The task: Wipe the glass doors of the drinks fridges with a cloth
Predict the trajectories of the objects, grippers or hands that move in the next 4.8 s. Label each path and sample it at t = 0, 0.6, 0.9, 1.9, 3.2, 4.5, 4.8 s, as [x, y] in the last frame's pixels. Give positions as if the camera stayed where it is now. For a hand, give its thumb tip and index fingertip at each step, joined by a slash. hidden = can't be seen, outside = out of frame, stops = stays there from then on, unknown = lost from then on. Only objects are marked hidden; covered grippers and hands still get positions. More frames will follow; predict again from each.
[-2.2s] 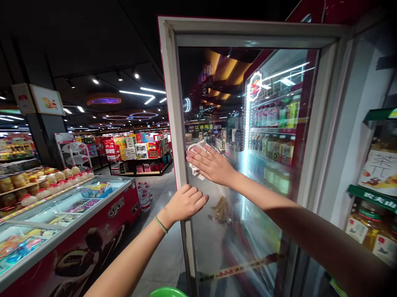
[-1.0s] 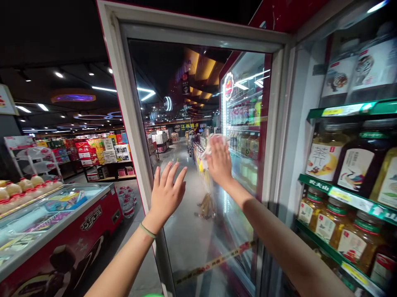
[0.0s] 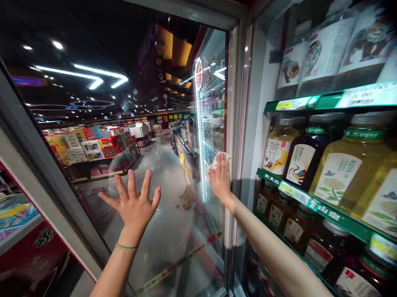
white cleaning cloth: [220, 164] [216, 172] [195, 181] [163, 189] [107, 190] [132, 209] [158, 202]
glass fridge door with yellow sticker strip: [169, 177] [172, 169] [169, 168] [155, 175] [144, 178] [152, 179] [151, 177]
left hand: [158, 189]/[151, 173] [157, 181]/[149, 165] [157, 180]/[150, 165] [136, 191]/[138, 176] [87, 218]/[92, 211] [101, 224]/[83, 214] [112, 227]/[87, 217]
right hand: [209, 172]/[218, 159] [205, 183]/[208, 169] [191, 189]/[188, 177] [161, 190]/[154, 178] [112, 195]/[86, 189] [135, 215]/[123, 206] [155, 210]/[150, 197]

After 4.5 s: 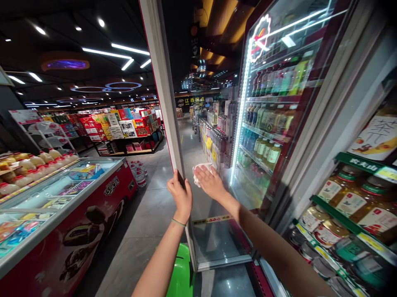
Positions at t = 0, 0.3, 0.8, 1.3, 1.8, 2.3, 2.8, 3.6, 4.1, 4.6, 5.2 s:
white cleaning cloth: [202, 173] [222, 171] [245, 178] [274, 170] [263, 183] [260, 164] [232, 155] [199, 187] [202, 203] [207, 195] [224, 193]
left hand: [185, 180]/[174, 170] [193, 184]/[181, 172] [217, 189]/[214, 174] [228, 189]/[210, 176] [223, 190]/[208, 175] [215, 192]/[212, 177] [202, 194]/[204, 182] [184, 195]/[179, 187] [185, 201]/[181, 196] [187, 203]/[181, 198] [202, 210]/[201, 199]
right hand: [203, 179]/[197, 170] [218, 178]/[216, 166] [237, 182]/[231, 172] [262, 178]/[268, 166] [258, 187]/[255, 177] [244, 171]/[248, 159] [223, 168]/[224, 154] [199, 194]/[192, 186] [199, 208]/[189, 202] [205, 205]/[197, 196] [222, 201]/[214, 194]

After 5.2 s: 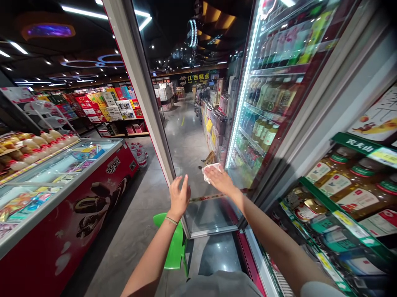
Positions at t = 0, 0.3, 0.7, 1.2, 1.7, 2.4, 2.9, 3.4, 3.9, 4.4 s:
white cleaning cloth: [212, 172] [220, 175] [235, 173] [251, 174] [263, 170] [265, 155] [264, 151] [262, 153] [277, 148] [255, 154]
glass fridge door with yellow sticker strip: [212, 130] [211, 128] [210, 129] [211, 128] [213, 127] [212, 129] [216, 128] [217, 130] [216, 129] [222, 126]
left hand: [187, 187]/[186, 177] [198, 186]/[198, 172] [206, 185]/[196, 172] [210, 183]/[193, 171] [211, 184]/[192, 173] [208, 185]/[192, 175] [218, 178]/[213, 167] [223, 176]/[224, 166] [221, 175]/[221, 166] [225, 173]/[230, 163]
right hand: [209, 180]/[201, 173] [218, 181]/[208, 177] [230, 180]/[224, 173] [245, 178]/[245, 169] [253, 173]/[264, 164] [250, 161]/[261, 149] [253, 157]/[259, 145] [250, 159]/[249, 147] [263, 155]/[270, 142] [248, 160]/[248, 148]

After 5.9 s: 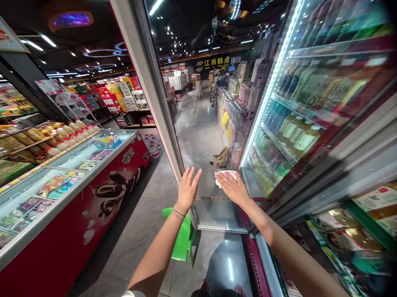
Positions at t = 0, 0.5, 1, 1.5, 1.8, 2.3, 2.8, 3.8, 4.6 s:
white cleaning cloth: [225, 177] [217, 175] [239, 188] [255, 196] [268, 199] [264, 202] [253, 207] [230, 202] [223, 194]
glass fridge door with yellow sticker strip: [228, 128] [228, 125] [229, 136] [234, 157] [239, 174] [235, 189] [232, 197] [232, 195] [235, 192]
left hand: [193, 182]/[200, 171] [191, 185]/[196, 173] [215, 191]/[218, 182] [219, 194]/[218, 187] [221, 197]/[219, 190] [222, 198]/[220, 192] [224, 205]/[223, 199] [213, 198]/[219, 195] [200, 189]/[207, 187]
right hand: [219, 183]/[212, 175] [212, 182]/[208, 173] [232, 191]/[227, 185] [249, 194]/[252, 187] [259, 196]/[263, 188] [257, 200]/[263, 200] [245, 202]/[250, 205] [228, 200]/[225, 202] [220, 194]/[217, 195]

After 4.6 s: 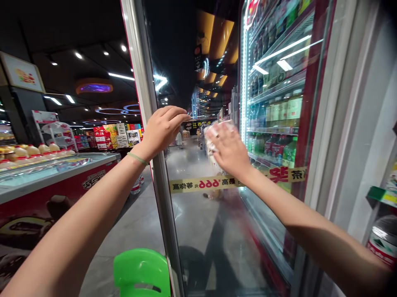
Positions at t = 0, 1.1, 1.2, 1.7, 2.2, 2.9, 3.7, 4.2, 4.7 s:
white cleaning cloth: [218, 138] [193, 132] [184, 137] [179, 134] [175, 165] [194, 157] [240, 174] [264, 185] [298, 192]
glass fridge door with yellow sticker strip: [236, 106] [230, 105] [229, 105] [224, 105] [225, 111] [226, 110] [229, 116] [228, 123] [231, 124]
left hand: [179, 122]/[191, 120] [157, 145]/[153, 134] [159, 149]/[148, 137] [153, 153]/[151, 140] [155, 163]/[151, 150] [155, 165]/[152, 153] [164, 170]/[161, 155] [164, 172]/[164, 158] [170, 189]/[173, 166]
right hand: [215, 151]/[209, 133] [190, 148]/[178, 132] [187, 149]/[173, 135] [179, 148]/[163, 138] [181, 172]/[164, 161] [188, 171]/[179, 154] [232, 182]/[228, 165] [257, 189]/[256, 172] [293, 196]/[306, 181]

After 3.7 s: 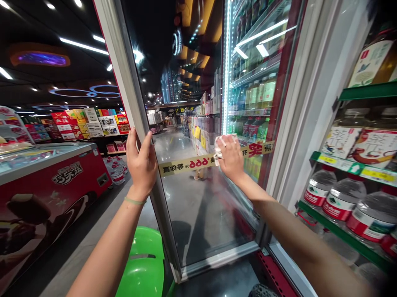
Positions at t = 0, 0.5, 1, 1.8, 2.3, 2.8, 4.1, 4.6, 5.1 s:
white cleaning cloth: [225, 148] [243, 157] [267, 160] [249, 170] [221, 180] [212, 168] [171, 177] [181, 186] [175, 198]
glass fridge door with yellow sticker strip: [217, 91] [216, 98] [219, 100] [213, 109] [219, 113] [217, 115] [211, 114] [213, 115] [210, 120]
left hand: [156, 146]/[151, 133] [156, 149]/[155, 134] [163, 165]/[166, 140] [163, 191]/[163, 175] [162, 189]/[162, 174] [162, 186]/[135, 175] [145, 180]/[152, 169] [145, 181]/[152, 171] [145, 180]/[154, 172]
right hand: [218, 157]/[215, 141] [237, 161]/[237, 147] [263, 164]/[273, 151] [240, 176]/[247, 162] [219, 184]/[212, 173] [204, 179]/[202, 164] [173, 184]/[159, 172] [175, 197]/[165, 187] [176, 206]/[166, 196]

